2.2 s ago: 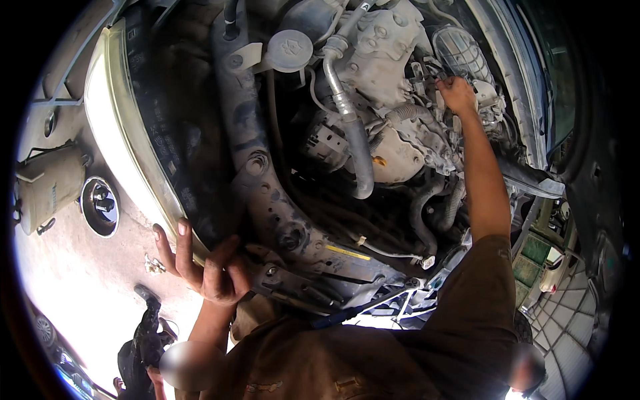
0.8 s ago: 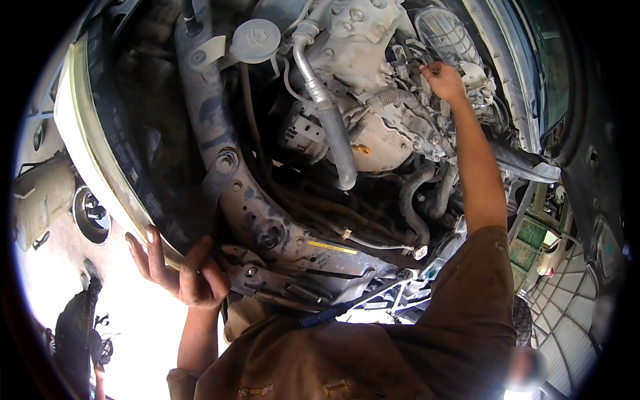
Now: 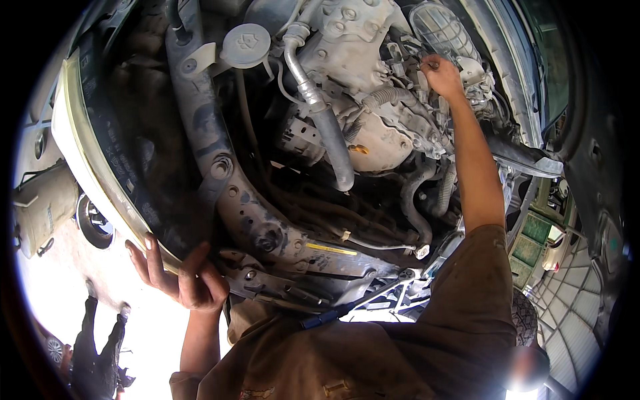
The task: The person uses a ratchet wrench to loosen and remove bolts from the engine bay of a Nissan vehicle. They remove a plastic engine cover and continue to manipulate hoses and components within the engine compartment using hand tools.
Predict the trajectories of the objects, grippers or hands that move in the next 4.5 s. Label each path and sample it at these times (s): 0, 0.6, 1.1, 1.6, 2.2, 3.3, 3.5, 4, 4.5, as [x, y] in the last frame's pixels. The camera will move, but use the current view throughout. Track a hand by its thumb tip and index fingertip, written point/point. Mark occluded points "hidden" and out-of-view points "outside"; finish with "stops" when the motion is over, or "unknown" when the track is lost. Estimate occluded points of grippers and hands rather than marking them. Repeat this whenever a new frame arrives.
small metal bolt: [424, 64] [421, 64] [421, 65] [420, 62] [442, 48] hidden hidden hidden hidden
right hand: [420, 63]/[424, 62] [420, 65]/[421, 61] [422, 67]/[420, 61] [416, 63]/[426, 66] [443, 39]/[431, 44] [389, 40]/[396, 38] stops

